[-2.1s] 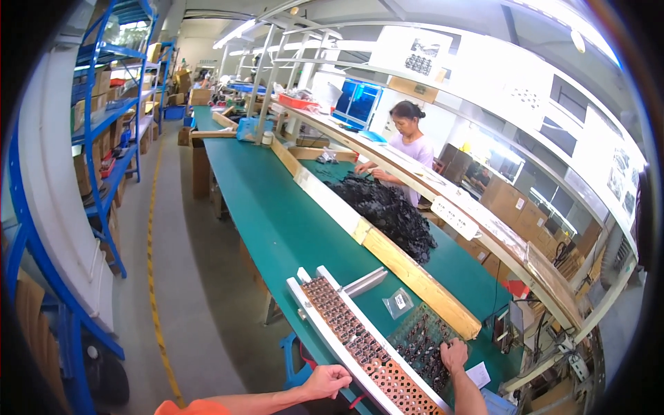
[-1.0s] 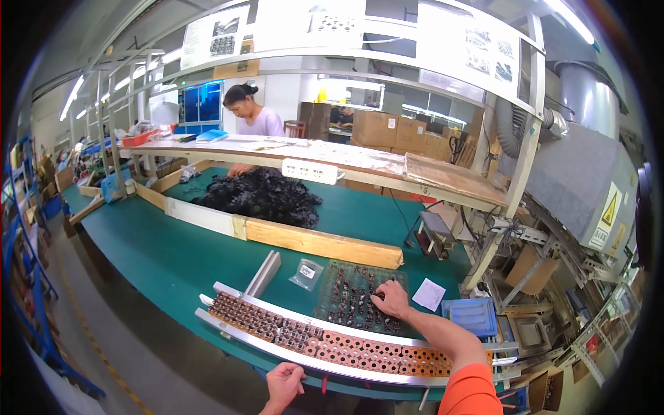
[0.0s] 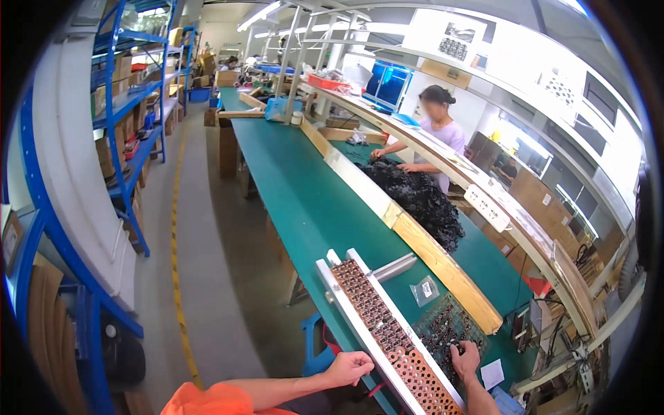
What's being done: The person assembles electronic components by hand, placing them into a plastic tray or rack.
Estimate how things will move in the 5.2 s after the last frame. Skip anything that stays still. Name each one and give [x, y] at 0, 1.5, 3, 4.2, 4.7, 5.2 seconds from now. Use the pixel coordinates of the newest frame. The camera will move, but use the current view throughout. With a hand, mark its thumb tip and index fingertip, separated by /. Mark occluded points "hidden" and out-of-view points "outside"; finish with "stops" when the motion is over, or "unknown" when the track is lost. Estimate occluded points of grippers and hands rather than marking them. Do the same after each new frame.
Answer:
handful of small black and metal components: hidden hidden [467, 351] [377, 394] [368, 403] [363, 398]
small black and metal component: hidden hidden hidden hidden [387, 393] [420, 350]
left hand: [372, 366]/[372, 368] [373, 366]/[374, 367] [361, 366]/[362, 367] [376, 377]/[397, 382] [378, 382]/[390, 391] [378, 382]/[384, 390]
right hand: [453, 348]/[462, 346] [454, 350]/[462, 347] [458, 352]/[464, 349] [367, 396]/[380, 389] [383, 399]/[392, 392] [424, 357]/[422, 346]

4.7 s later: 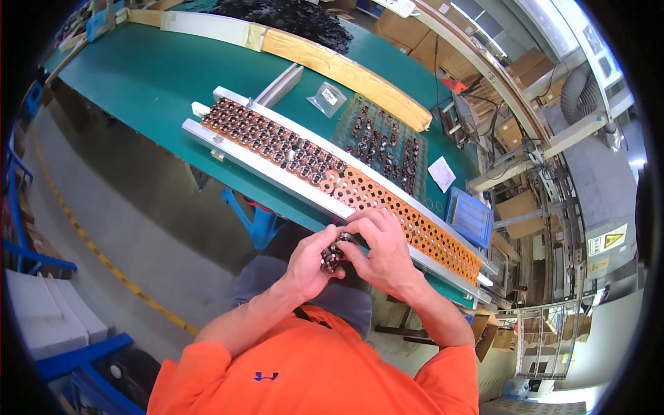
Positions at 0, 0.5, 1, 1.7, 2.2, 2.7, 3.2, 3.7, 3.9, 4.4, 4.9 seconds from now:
handful of small black and metal components: [331, 256] [323, 254] [316, 249] [314, 244] [312, 247] [304, 228] [313, 239] stops
small black and metal component: [345, 237] [356, 169] [342, 169] hidden hidden hidden hidden hidden hidden hidden hidden
small black and metal component: hidden hidden hidden [327, 226] [327, 227] [326, 218] [344, 194] [341, 177] stops
left hand: [328, 227]/[346, 230] [327, 227]/[340, 233] [317, 221]/[333, 227] [315, 215]/[328, 219] [315, 218]/[327, 224] [325, 222]/[323, 217] [308, 212]/[319, 212] [303, 213]/[319, 217] [304, 213]/[319, 217] unknown
right hand: [345, 246]/[351, 234] [363, 175]/[356, 163] [357, 177]/[345, 165] [338, 229]/[331, 220] [335, 228]/[333, 223] [334, 224]/[334, 223] [349, 198]/[350, 195] [349, 177]/[347, 174] [347, 175]/[345, 173] stops

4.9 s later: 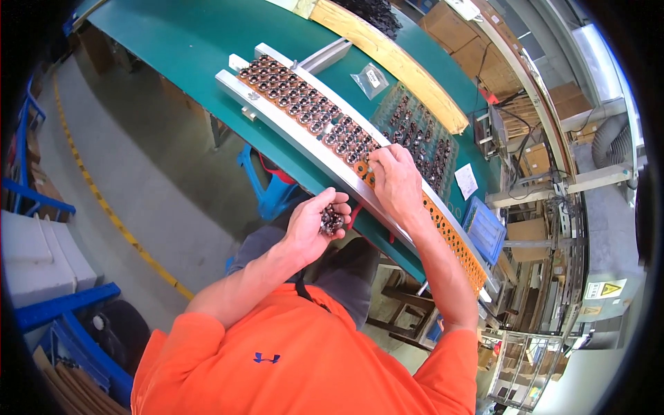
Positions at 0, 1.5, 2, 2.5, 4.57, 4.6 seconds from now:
handful of small black and metal components: [331, 221] [334, 232] [335, 233] [335, 227] [340, 235] [339, 234]
left hand: [328, 190]/[344, 199] [349, 204]/[354, 211] [351, 205]/[360, 208] [351, 203]/[357, 202] [351, 204]/[361, 220] [351, 204]/[361, 220]
right hand: [376, 164]/[376, 158] [362, 225]/[362, 207] [368, 213]/[366, 202] [366, 208]/[366, 206] [363, 224]/[368, 208] [363, 226]/[367, 209]

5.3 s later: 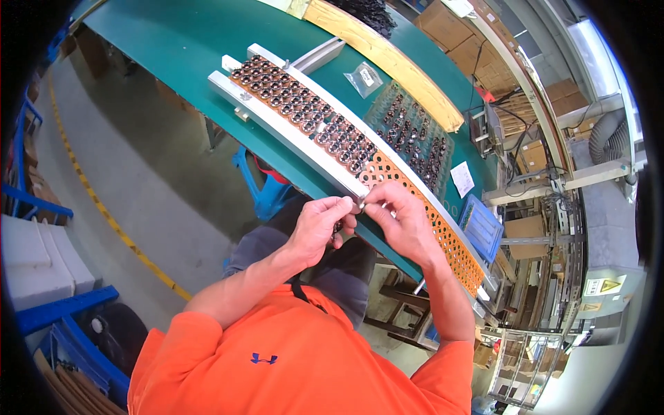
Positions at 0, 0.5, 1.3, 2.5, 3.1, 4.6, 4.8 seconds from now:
small black and metal component: [361, 205] [385, 158] hidden hidden hidden hidden hidden
small black and metal component: hidden hidden hidden [352, 212] [379, 179] [373, 168] [372, 167]
left hand: [347, 199]/[354, 214] [330, 190]/[346, 207] [321, 183]/[353, 211] [345, 197]/[356, 214] [333, 189]/[355, 207] [326, 192]/[347, 205] [327, 190]/[350, 204]
right hand: [369, 211]/[369, 206] [391, 162]/[392, 158] [376, 189]/[376, 178] [363, 218]/[364, 209] [383, 185]/[385, 181] [383, 172]/[382, 170] [382, 172]/[381, 168]

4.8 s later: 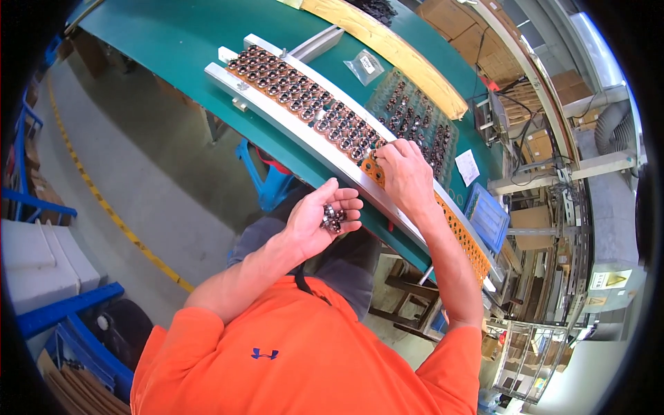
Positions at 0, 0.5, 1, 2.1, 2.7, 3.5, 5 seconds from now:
handful of small black and metal components: [332, 218] [342, 218] [337, 219] [342, 229] [344, 222] [337, 218] [345, 228]
small black and metal component: hidden hidden [352, 224] [364, 206] [379, 181] [371, 166] hidden
left hand: [329, 180]/[353, 193] [335, 177]/[371, 188] [336, 181]/[371, 192] [354, 196]/[362, 209] [348, 189]/[369, 203] [338, 186]/[360, 198] [339, 184]/[377, 204]
right hand: [385, 161]/[384, 156] [360, 228]/[357, 207] [359, 234]/[352, 214] [372, 210]/[371, 204] [381, 191]/[382, 188] [378, 171]/[380, 167] [365, 225]/[357, 207]

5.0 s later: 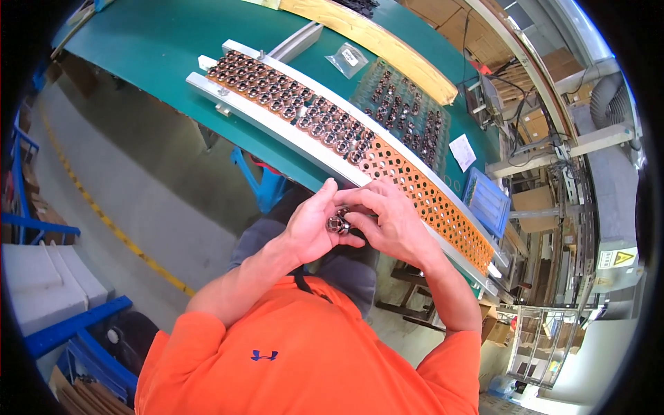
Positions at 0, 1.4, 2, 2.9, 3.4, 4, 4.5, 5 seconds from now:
small black and metal component: hidden hidden hidden hidden [363, 207] [358, 207] [368, 187] [374, 156]
left hand: [327, 179]/[367, 196] [344, 192]/[365, 210] [337, 188]/[359, 204] [336, 187]/[363, 192] [345, 196]/[359, 207] [349, 193]/[356, 210] [345, 187]/[365, 212] unknown
right hand: [355, 218]/[346, 201] [395, 152]/[396, 149] [389, 151]/[388, 147] [355, 224]/[353, 206] [356, 220]/[368, 201] [367, 210]/[366, 205] [378, 189]/[378, 186] [382, 160]/[382, 156]

